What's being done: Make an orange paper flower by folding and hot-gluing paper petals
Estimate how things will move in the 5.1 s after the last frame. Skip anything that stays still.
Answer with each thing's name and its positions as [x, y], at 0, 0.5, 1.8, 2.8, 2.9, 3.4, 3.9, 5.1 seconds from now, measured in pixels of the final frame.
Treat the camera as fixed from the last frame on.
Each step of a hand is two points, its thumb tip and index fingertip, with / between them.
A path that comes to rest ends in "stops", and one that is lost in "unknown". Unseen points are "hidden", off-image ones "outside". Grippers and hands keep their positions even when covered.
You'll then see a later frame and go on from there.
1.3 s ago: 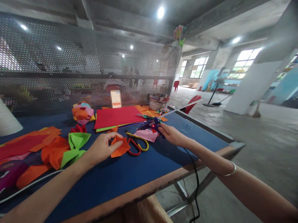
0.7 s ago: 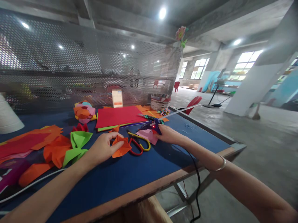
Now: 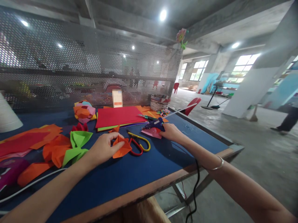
folded orange paper petal: [122, 147] [121, 147] [122, 148] [121, 148] [121, 148] [121, 149] [121, 147] [113, 145]
left hand: [125, 142]/[125, 143] [126, 142]/[125, 143] [125, 143]/[125, 143] [125, 143]/[125, 143] [125, 143]/[125, 143] [125, 143]/[125, 144] [127, 143]/[126, 144] [120, 142]/[118, 142]
right hand: [160, 133]/[161, 132] [162, 129]/[164, 122] [162, 132]/[163, 132] [163, 133]/[166, 137] [163, 133]/[166, 137] [165, 133]/[166, 128] [141, 135]/[138, 135] [126, 131]/[126, 137]

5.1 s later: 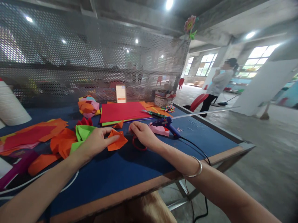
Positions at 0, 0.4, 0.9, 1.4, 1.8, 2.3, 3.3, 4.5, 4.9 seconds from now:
folded orange paper petal: [117, 140] [117, 143] [118, 145] [119, 145] [119, 145] [117, 142] [118, 140] [117, 133] [120, 138]
right hand: [130, 126]/[130, 132] [122, 133]/[124, 137] [121, 139]/[122, 141] [125, 139]/[122, 139] [125, 138]/[122, 139] [124, 135]/[122, 139] [123, 134]/[123, 137] [121, 137]/[128, 143] [129, 136]/[125, 137]

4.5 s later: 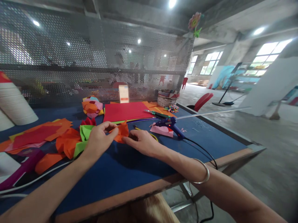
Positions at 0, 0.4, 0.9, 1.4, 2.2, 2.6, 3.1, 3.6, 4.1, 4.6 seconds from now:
blue hot glue gun: [169, 123] [169, 123] [169, 123] [169, 123] [169, 123] [169, 123] [169, 123] [157, 126] [140, 131] [140, 132]
folded orange paper petal: [121, 133] [124, 138] [125, 141] [125, 139] [125, 138] [123, 137] [122, 138] [120, 136] stops
left hand: [119, 129]/[118, 130] [126, 133]/[125, 131] [125, 137]/[127, 135] [128, 136]/[127, 135] [131, 137]/[128, 134] [128, 134]/[127, 133] [129, 134]/[126, 135] [124, 134]/[122, 135] [120, 132]/[119, 133] [120, 133]/[120, 133]
right hand: [124, 137]/[132, 144] [132, 136]/[128, 138] [129, 136]/[126, 136] [130, 133]/[129, 136] [130, 130]/[130, 136] [169, 129]/[176, 134] [164, 127]/[168, 130] unknown

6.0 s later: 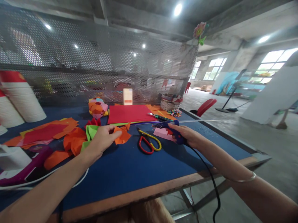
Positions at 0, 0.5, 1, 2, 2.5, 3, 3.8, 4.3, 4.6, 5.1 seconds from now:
folded orange paper petal: [122, 135] [123, 136] [125, 139] [127, 144] [126, 143] [128, 146] [126, 139] [129, 140] [130, 140] [125, 134]
left hand: [124, 133]/[122, 134] [125, 134]/[124, 135] [131, 137]/[129, 135] [130, 141]/[130, 140] [129, 140]/[130, 139] [130, 139]/[129, 142] [126, 132]/[125, 132] [129, 136]/[129, 138] [127, 135]/[127, 135] [122, 131]/[122, 132]
right hand: [167, 125]/[168, 130] [173, 132]/[184, 141] [133, 129]/[134, 134] [132, 137]/[131, 140] [132, 138]/[130, 140] [134, 140]/[132, 142] [131, 139]/[136, 144] [135, 138]/[135, 141] [136, 137]/[136, 141] [133, 129]/[137, 141]

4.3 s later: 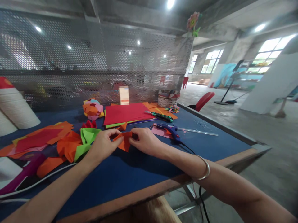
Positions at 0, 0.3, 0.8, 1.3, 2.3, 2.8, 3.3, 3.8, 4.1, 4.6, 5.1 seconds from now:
folded orange paper petal: [124, 141] [126, 141] [119, 136] [80, 116] [89, 127] [100, 122] [111, 128] stops
folded orange paper petal: [69, 147] [69, 147] [69, 147] [69, 147] [69, 147] [69, 147] [69, 147] [64, 147] [62, 139] [117, 130] [125, 137]
left hand: [124, 137]/[124, 138] [122, 136]/[123, 136] [117, 133]/[117, 133] [82, 114]/[83, 106] [91, 123]/[91, 124] [107, 120]/[103, 122] [82, 123]/[81, 125] [70, 140]/[65, 139] [59, 129]/[56, 131] [114, 122]/[114, 123] [122, 128]/[121, 123]
right hand: [131, 138]/[131, 142] [132, 137]/[133, 141] [128, 129]/[133, 142] [135, 133]/[127, 133] [134, 131]/[128, 130] [133, 133]/[128, 132] [131, 136]/[127, 135] [130, 137]/[128, 137] [131, 136]/[128, 136] [128, 126]/[128, 129] [136, 137]/[129, 127]

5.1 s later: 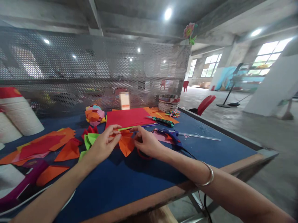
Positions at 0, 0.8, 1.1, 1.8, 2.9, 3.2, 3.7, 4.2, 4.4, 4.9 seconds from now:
left hand: [123, 134]/[122, 129] [130, 142]/[129, 137] [128, 141]/[126, 137] [127, 142]/[125, 136] [131, 146]/[128, 139] [132, 142]/[129, 137] [128, 137]/[126, 134] [131, 141]/[130, 139] [131, 140]/[129, 139] [129, 141]/[127, 139]
right hand: [137, 143]/[130, 133] [133, 140]/[131, 133] [130, 142]/[129, 135] unknown

